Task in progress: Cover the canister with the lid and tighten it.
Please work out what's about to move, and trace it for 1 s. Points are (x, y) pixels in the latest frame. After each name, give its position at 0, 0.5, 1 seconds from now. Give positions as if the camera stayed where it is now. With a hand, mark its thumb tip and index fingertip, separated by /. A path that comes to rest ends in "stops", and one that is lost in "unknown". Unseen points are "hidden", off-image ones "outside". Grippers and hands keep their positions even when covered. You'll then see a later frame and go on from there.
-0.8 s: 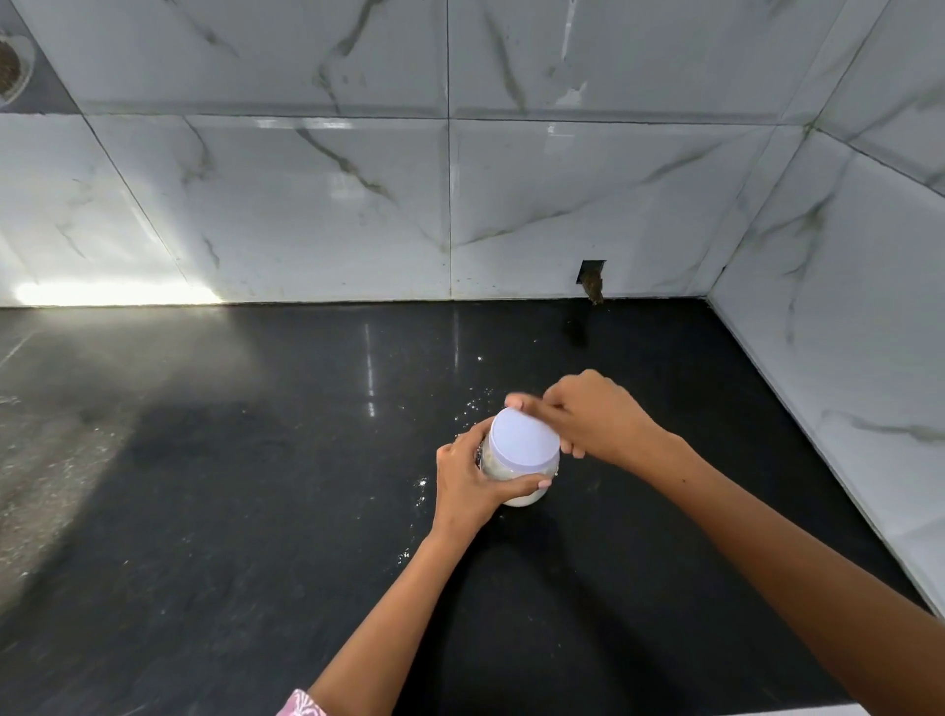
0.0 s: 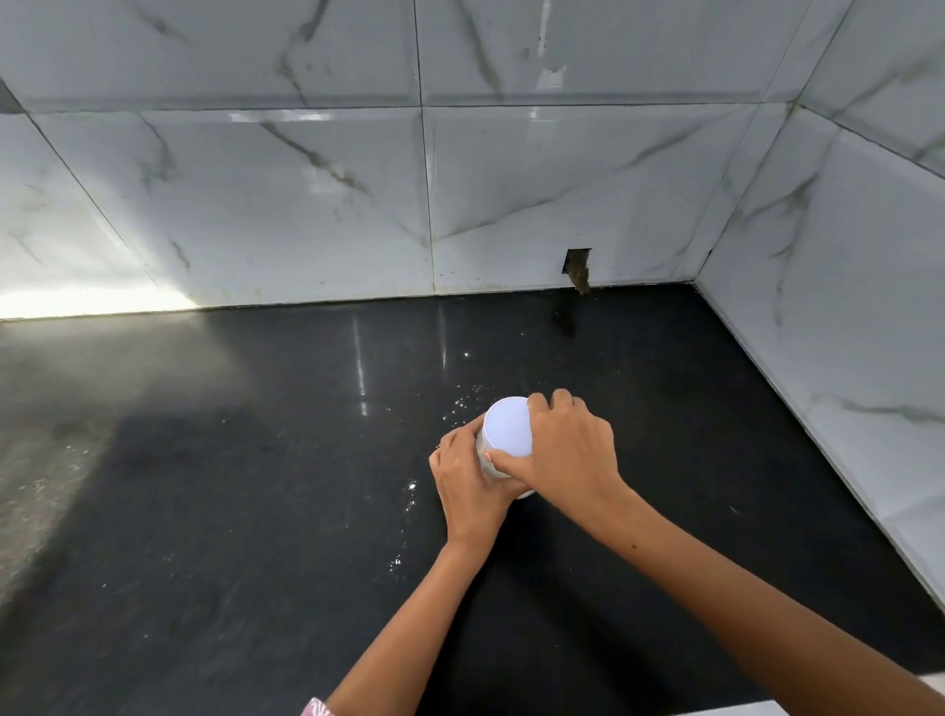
white round lid: (514, 427) (528, 381) (498, 323)
small clear labeled canister: (506, 466) (517, 421) (500, 362)
left hand: (535, 465)/(494, 420) (540, 435)/(500, 389) (517, 351)/(491, 328)
right hand: (486, 445)/(532, 401) (518, 414)/(518, 361) (531, 342)/(509, 333)

